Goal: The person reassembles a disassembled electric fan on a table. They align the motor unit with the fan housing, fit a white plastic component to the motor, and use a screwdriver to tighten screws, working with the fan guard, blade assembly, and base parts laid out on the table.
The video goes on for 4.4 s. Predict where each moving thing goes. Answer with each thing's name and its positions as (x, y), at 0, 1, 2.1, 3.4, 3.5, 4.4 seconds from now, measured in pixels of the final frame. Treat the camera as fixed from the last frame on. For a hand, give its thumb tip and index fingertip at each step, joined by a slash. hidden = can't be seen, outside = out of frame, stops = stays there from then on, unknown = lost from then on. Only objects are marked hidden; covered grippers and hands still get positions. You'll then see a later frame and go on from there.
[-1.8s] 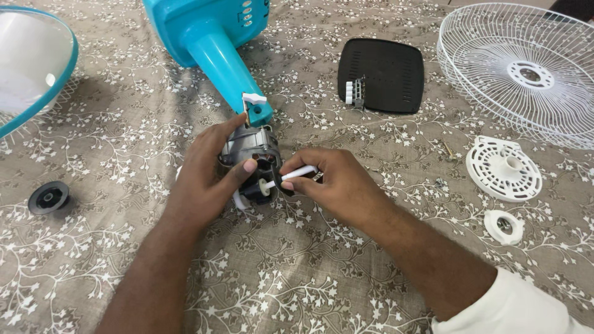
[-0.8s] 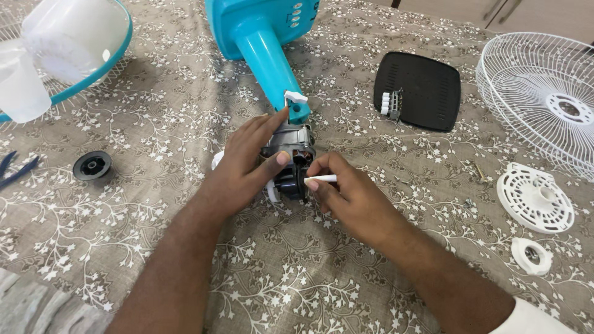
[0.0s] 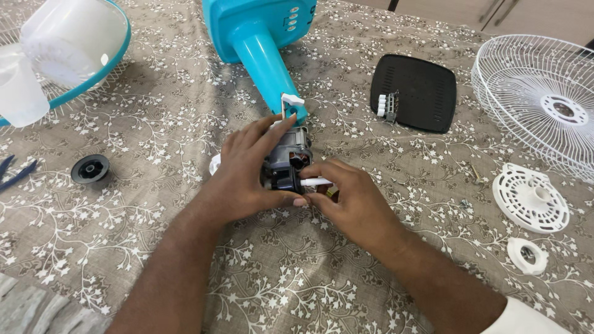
white plastic oscillation shaft: (315, 182) (310, 185) (303, 184) (299, 183) stops
left hand: (302, 212)/(290, 116) (294, 206)/(273, 127) (292, 196)/(270, 146) (283, 195)/(269, 144) stops
right hand: (308, 199)/(303, 175) (308, 193)/(300, 166) (303, 194)/(296, 175) (299, 195)/(305, 186) (294, 203)/(303, 174) (301, 182)/(309, 198)

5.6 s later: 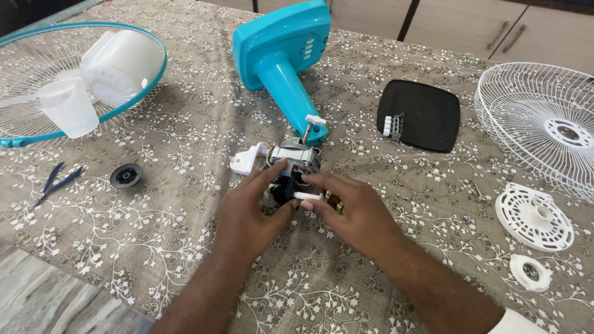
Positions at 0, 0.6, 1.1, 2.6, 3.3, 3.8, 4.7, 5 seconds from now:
yellow-handled screwdriver: (339, 206) (339, 206) (339, 206) (339, 206) (339, 206) (339, 206) (339, 206) (351, 217)
small metal screw: hidden hidden hidden (361, 176) (296, 182) (294, 184) hidden hidden
right hand: (305, 204)/(303, 178) (304, 214)/(297, 182) (397, 182)/(399, 181) (360, 177)/(363, 174) (299, 185)/(304, 175) (294, 186)/(298, 178) (355, 215)/(372, 213) (368, 237)/(379, 230)

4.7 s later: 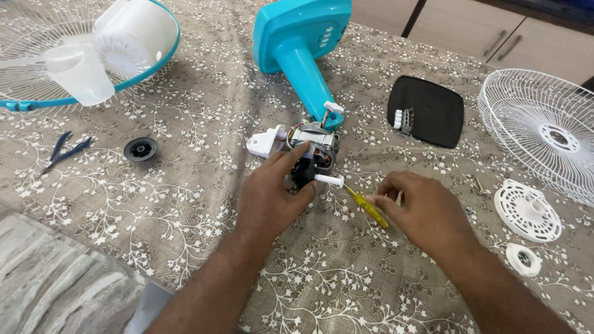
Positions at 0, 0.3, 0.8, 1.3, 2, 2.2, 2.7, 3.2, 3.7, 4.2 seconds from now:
yellow-handled screwdriver: (365, 204) (365, 201) (369, 159) (360, 168) (353, 174) stops
left hand: (315, 188)/(304, 143) (315, 187)/(308, 142) (316, 184)/(308, 139) (315, 187)/(306, 140) (315, 189)/(304, 144) (315, 188)/(305, 144) (314, 188)/(303, 145) (314, 186)/(298, 163) (314, 188)/(303, 163) (315, 187)/(303, 163)
right hand: (368, 201)/(383, 200) (378, 222)/(387, 217) (386, 168)/(377, 154) (373, 180)/(367, 165) (367, 184)/(361, 173) (365, 187)/(362, 168) (362, 178)/(357, 176) (362, 175)/(359, 173) (362, 175)/(365, 177) (361, 178)/(363, 182)

